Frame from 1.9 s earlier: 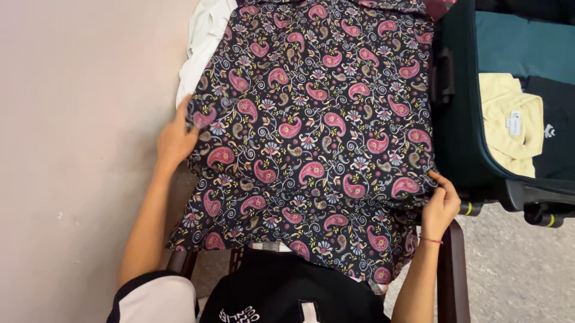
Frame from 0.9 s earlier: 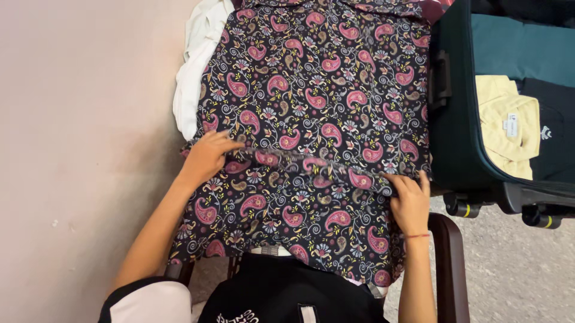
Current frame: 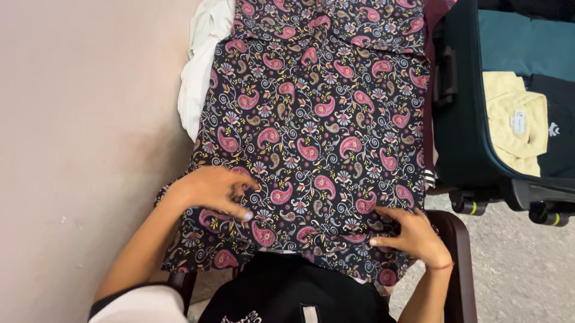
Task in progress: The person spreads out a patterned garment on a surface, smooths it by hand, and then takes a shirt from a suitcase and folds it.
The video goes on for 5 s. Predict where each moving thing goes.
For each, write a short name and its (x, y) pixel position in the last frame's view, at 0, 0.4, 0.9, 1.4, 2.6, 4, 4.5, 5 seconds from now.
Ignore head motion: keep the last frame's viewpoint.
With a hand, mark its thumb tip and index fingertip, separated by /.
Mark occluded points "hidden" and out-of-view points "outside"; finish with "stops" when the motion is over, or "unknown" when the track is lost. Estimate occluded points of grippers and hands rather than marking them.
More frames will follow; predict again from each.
black paisley tunic: (305, 148) (306, 161) (306, 163) (306, 163) (306, 163) (307, 139) (306, 144) (306, 144)
left hand: (245, 220)/(252, 187) (311, 95)/(307, 69) (304, 98)/(297, 74) (298, 87)/(287, 70) (318, 87)/(310, 70) (315, 86)/(308, 71) (315, 85)/(311, 70) (314, 88)/(303, 67)
right hand: (370, 242)/(375, 208) (348, 124)/(365, 98) (357, 92)/(368, 82) (345, 82)/(352, 68) (345, 82)/(352, 70) (454, 43)/(499, 28) (367, 113)/(372, 101) (367, 114)/(370, 103)

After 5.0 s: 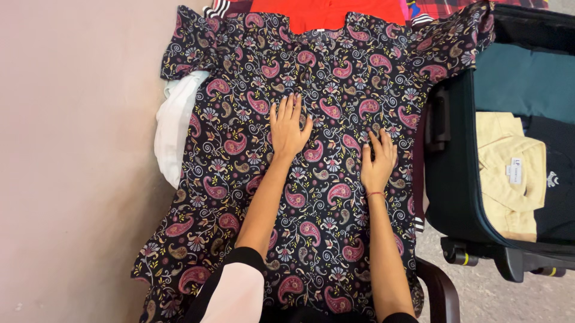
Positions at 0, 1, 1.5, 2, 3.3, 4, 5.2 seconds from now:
black paisley tunic: (301, 179) (301, 179) (301, 179) (301, 179) (302, 148) (299, 172) (301, 225)
left hand: (309, 117)/(297, 94) (308, 117)/(302, 99) (307, 116)/(302, 99) (239, 88)/(219, 71) (251, 57)/(242, 50) (251, 68)/(248, 62) (323, 197)/(315, 173)
right hand: (366, 145)/(371, 133) (363, 144)/(369, 128) (371, 145)/(373, 135) (366, 144)/(372, 126) (384, 57)/(396, 52) (379, 80)/(382, 76) (353, 170)/(359, 153)

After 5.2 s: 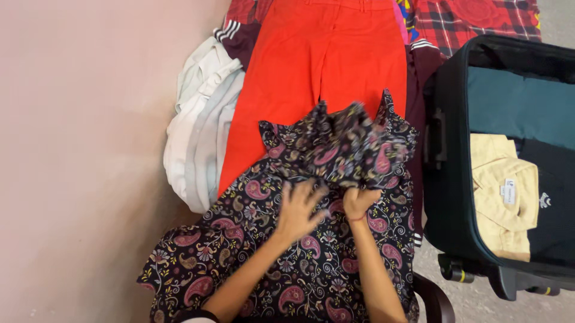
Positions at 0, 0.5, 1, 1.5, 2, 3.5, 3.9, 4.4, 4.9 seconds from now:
black paisley tunic: (305, 238) (299, 233) (302, 234) (340, 114) (315, 132) (319, 139) (318, 141) (309, 150) (324, 168)
left hand: (328, 211)/(321, 186) (300, 179)/(301, 160) (309, 183)/(309, 178) outside (272, 99)/(266, 79) (248, 202)/(222, 189) (234, 189)/(233, 193) (222, 185)/(228, 183) (174, 187)/(182, 180)
right hand: (357, 185)/(363, 169) (349, 176)/(364, 162) (357, 180)/(382, 173) outside (387, 91)/(401, 77) (411, 221)/(411, 225) (401, 246)/(400, 243) (399, 247)/(391, 244) (513, 285)/(509, 284)

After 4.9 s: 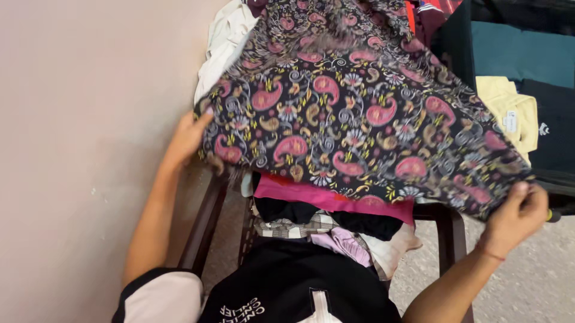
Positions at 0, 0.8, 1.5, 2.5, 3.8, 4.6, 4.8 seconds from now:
black paisley tunic: (341, 94) (324, 117) (323, 107) (313, 117) (318, 105) (314, 118) (314, 118)
left hand: (210, 114)/(215, 115) (289, 134)/(287, 113) (324, 111)/(322, 87) (323, 119)/(320, 94) (321, 115)/(318, 92) (321, 131)/(316, 99) (320, 161)/(317, 123)
right hand: (511, 189)/(508, 193) (393, 162)/(411, 145) (401, 86)/(408, 76) (434, 25)/(435, 16) (410, 94)/(413, 83) (382, 129)/(399, 116) (388, 145)/(404, 132)

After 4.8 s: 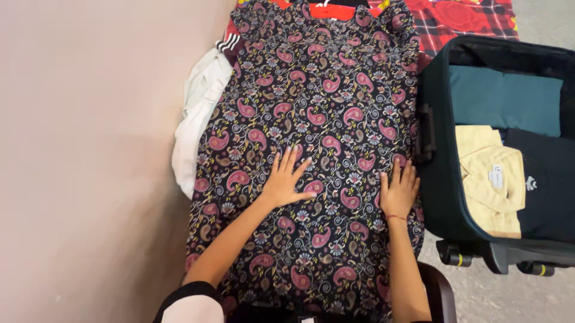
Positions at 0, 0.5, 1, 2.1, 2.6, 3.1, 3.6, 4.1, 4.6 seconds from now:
black paisley tunic: (307, 148) (307, 148) (307, 148) (310, 167) (311, 141) stops
pale yellow collared shirt: (491, 179) (491, 179) (491, 179) (491, 179) (491, 179) (491, 179) (491, 179) (475, 159) (475, 159)
left hand: (314, 197)/(309, 158) (295, 258)/(296, 214) (295, 273)/(290, 239) (255, 313)/(254, 294) (282, 258)/(278, 234) (340, 192)/(341, 173) (351, 188)/(353, 167) stops
right hand: (382, 174)/(398, 160) (380, 219)/(392, 204) (392, 253)/(413, 246) outside/(323, 322) (328, 221)/(341, 194) (329, 218)/(342, 195) (378, 164)/(386, 164) (495, 134)/(520, 149) (472, 152)/(500, 149)

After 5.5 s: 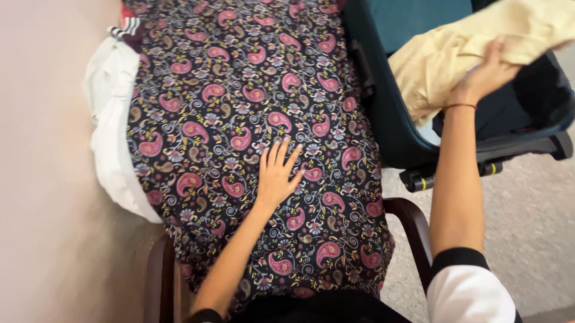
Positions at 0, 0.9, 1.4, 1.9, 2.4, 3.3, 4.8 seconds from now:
pale yellow collared shirt: (467, 52) (265, 121) (263, 124) (260, 126) (262, 124) (258, 154) (268, 189)
left hand: (302, 170)/(299, 145) (207, 150)/(213, 144) (219, 160)/(216, 155) (224, 151)/(206, 153) (223, 114)/(220, 103) (208, 210)/(212, 205) (217, 202)/(211, 187)
right hand: (496, 37)/(521, 31) (244, 93)/(235, 61) (297, 127)/(305, 111) (296, 114)/(313, 101) (297, 109)/(304, 108) (326, 174)/(320, 177) unknown

